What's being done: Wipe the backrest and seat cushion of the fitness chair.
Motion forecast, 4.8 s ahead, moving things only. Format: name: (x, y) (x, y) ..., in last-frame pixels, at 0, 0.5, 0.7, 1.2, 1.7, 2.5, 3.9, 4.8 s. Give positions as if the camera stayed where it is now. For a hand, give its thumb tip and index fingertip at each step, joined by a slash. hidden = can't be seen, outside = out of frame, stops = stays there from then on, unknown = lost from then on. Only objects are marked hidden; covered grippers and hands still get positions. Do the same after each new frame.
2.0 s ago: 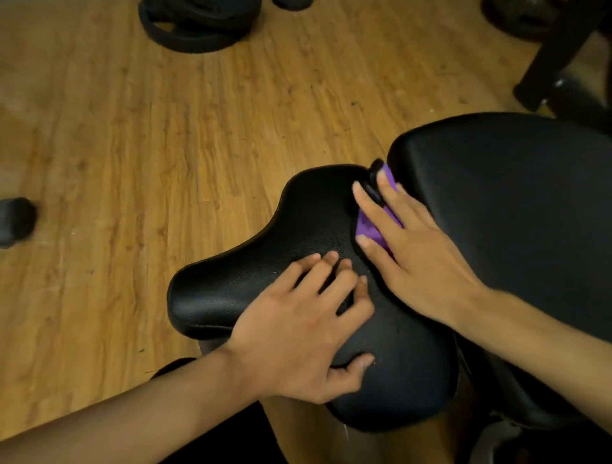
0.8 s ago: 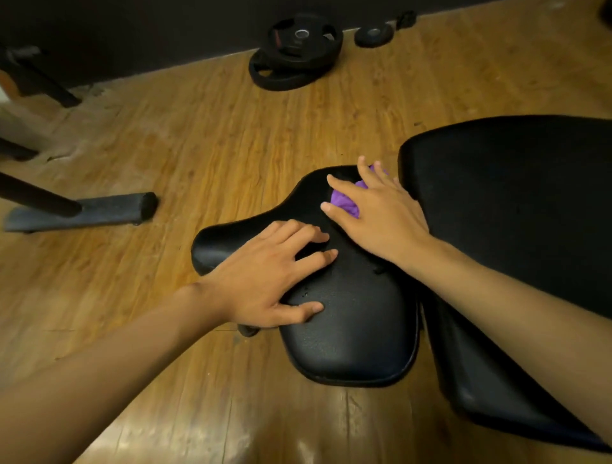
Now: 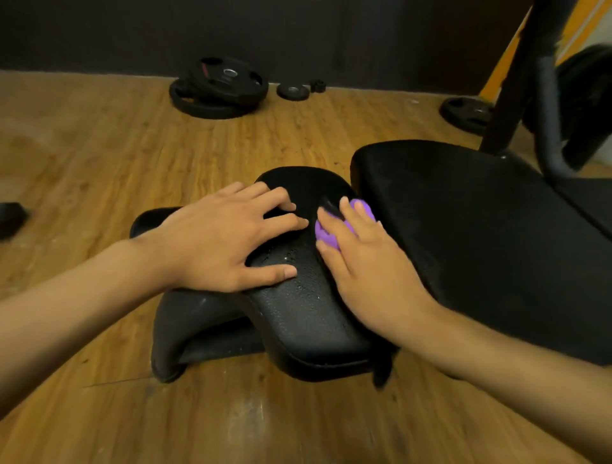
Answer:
purple cleaning cloth with black trim: (338, 224) (345, 233) (351, 231) (338, 220) (339, 213) (350, 262) (237, 252) (314, 265)
left hand: (299, 267)/(309, 219) (299, 269)/(310, 220) (301, 267)/(309, 219) (300, 269)/(308, 220) (300, 265)/(303, 219) (287, 255)/(304, 219) (210, 211)/(237, 197) (218, 218)/(239, 201)
right hand: (323, 240)/(322, 207) (322, 249)/(331, 211) (329, 246)/(335, 209) (325, 230)/(323, 205) (314, 219)/(324, 194) (337, 294)/(323, 239) (224, 296)/(216, 253) (309, 299)/(290, 255)

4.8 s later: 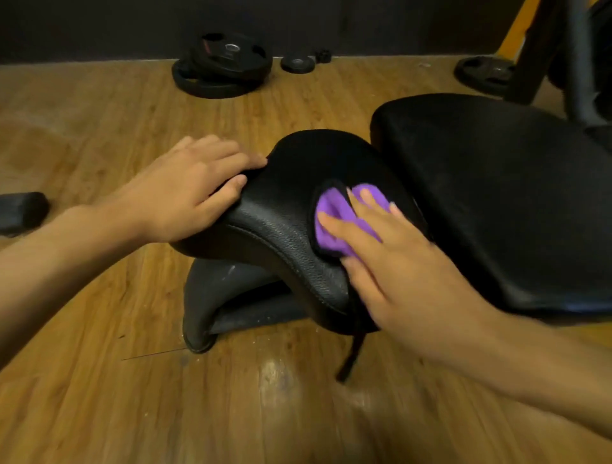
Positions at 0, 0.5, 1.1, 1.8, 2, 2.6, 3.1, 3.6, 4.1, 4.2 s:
purple cleaning cloth with black trim: (348, 218) (398, 215) (354, 250) (312, 265) (374, 292) (358, 285) (352, 292) (396, 288) (353, 292) (325, 296)
left hand: (246, 177)/(263, 163) (269, 185)/(282, 162) (280, 194)/(286, 165) (279, 203)/(289, 164) (278, 205)/(288, 166) (284, 212)/(290, 170) (280, 216)/(297, 173) (283, 217)/(295, 173) (270, 218)/(294, 180) (267, 218)/(295, 182)
right hand: (346, 252)/(322, 211) (380, 225)/(383, 184) (344, 278)/(334, 235) (278, 314)/(269, 289) (362, 321)/(354, 314) (327, 316)/(317, 313) (341, 325)/(305, 309) (387, 313)/(348, 295) (363, 314)/(316, 286) (330, 309)/(291, 277)

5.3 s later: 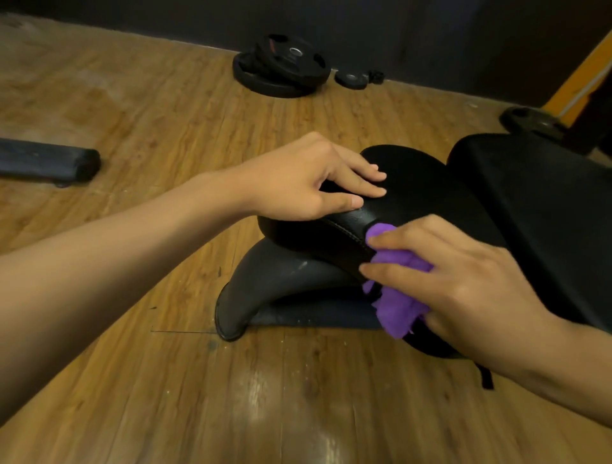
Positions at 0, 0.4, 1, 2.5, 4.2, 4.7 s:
purple cleaning cloth with black trim: (397, 273) (382, 261) (296, 241) (459, 313) (240, 213) (250, 197)
left hand: (359, 198)/(382, 182) (361, 196)/(384, 183) (363, 191)/(383, 182) (375, 211)/(384, 190) (469, 393)/(504, 309) (457, 340)/(499, 309)
right hand: (404, 285)/(370, 257) (369, 306)/(348, 264) (330, 276)/(279, 253) (480, 337)/(436, 293) (241, 196)/(215, 187) (245, 220)/(243, 215)

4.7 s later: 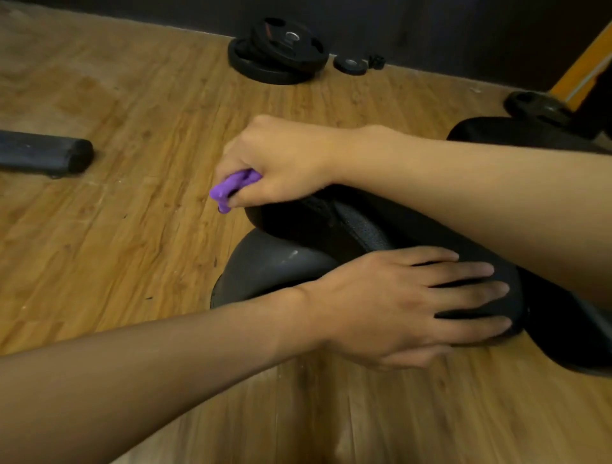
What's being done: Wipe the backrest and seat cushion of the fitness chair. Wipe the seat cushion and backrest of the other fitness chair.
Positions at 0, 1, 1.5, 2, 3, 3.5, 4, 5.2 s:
purple cleaning cloth with black trim: (235, 186) hidden hidden (346, 199) (470, 245) hidden hidden hidden
left hand: (446, 329)/(490, 298) (452, 332)/(490, 301) (453, 329)/(490, 300) (433, 325)/(480, 302) (375, 211)/(359, 163) unknown

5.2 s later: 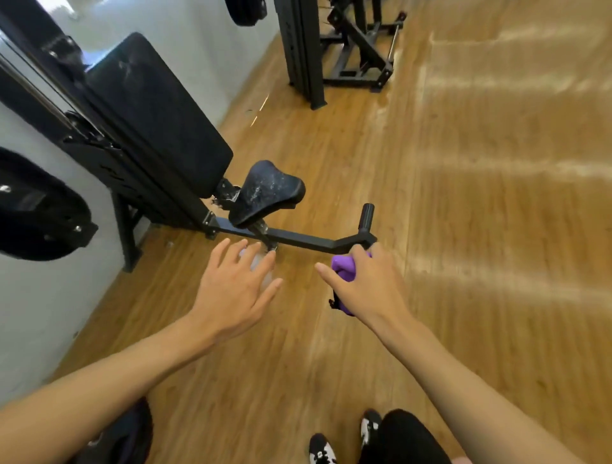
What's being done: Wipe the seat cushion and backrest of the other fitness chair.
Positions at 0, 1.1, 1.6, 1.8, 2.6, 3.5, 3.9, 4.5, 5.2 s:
purple cleaning cloth with black trim: (345, 273) (279, 167) (286, 179) (278, 176) (267, 170) (258, 166) (282, 178) (286, 176) (288, 170)
left hand: (279, 273)/(267, 258) (260, 162)/(255, 167) (267, 179)/(259, 173) (264, 183)/(253, 176) (261, 186)/(251, 180) (261, 186)/(252, 181) (261, 187)/(252, 182) (257, 181)/(258, 174) (258, 172)/(259, 173)
right hand: (318, 265)/(345, 276) (275, 164)/(280, 164) (279, 184)/(284, 173) (275, 179)/(276, 168) (261, 173)/(262, 164) (247, 168)/(250, 165) (278, 182)/(279, 177) (281, 179)/(283, 172) (282, 169)/(285, 168)

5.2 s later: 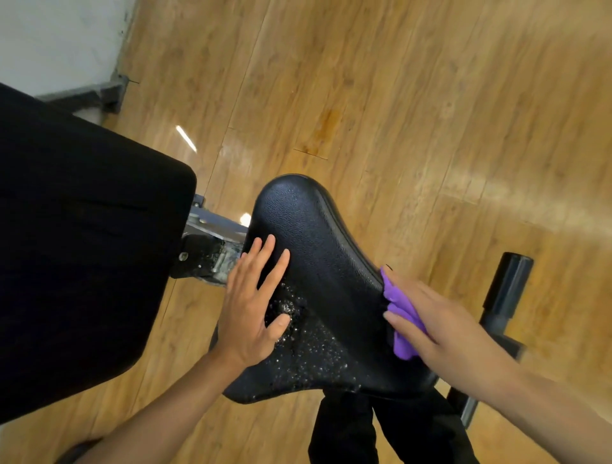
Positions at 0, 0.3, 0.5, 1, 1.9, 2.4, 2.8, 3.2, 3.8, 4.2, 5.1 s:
purple cleaning cloth with black trim: (402, 316) (305, 193) (390, 305) (285, 196) (259, 204) (279, 196) (289, 197) (291, 177) (305, 195) (315, 212) (371, 299)
left hand: (291, 297)/(285, 246) (295, 295)/(286, 246) (292, 292)/(287, 245) (295, 294)/(286, 247) (294, 297)/(287, 247) (294, 301)/(286, 250) (294, 301)/(289, 251) (295, 299)/(285, 248) (303, 300)/(287, 249) stops
right hand: (386, 321)/(378, 262) (298, 191)/(305, 167) (371, 318)/(372, 253) (278, 193)/(286, 181) (248, 202)/(272, 200) (257, 212)/(270, 198) (286, 207)/(293, 182) (282, 171)/(291, 184) (294, 192)/(303, 184) (300, 208)/(311, 200) (361, 309)/(364, 257)

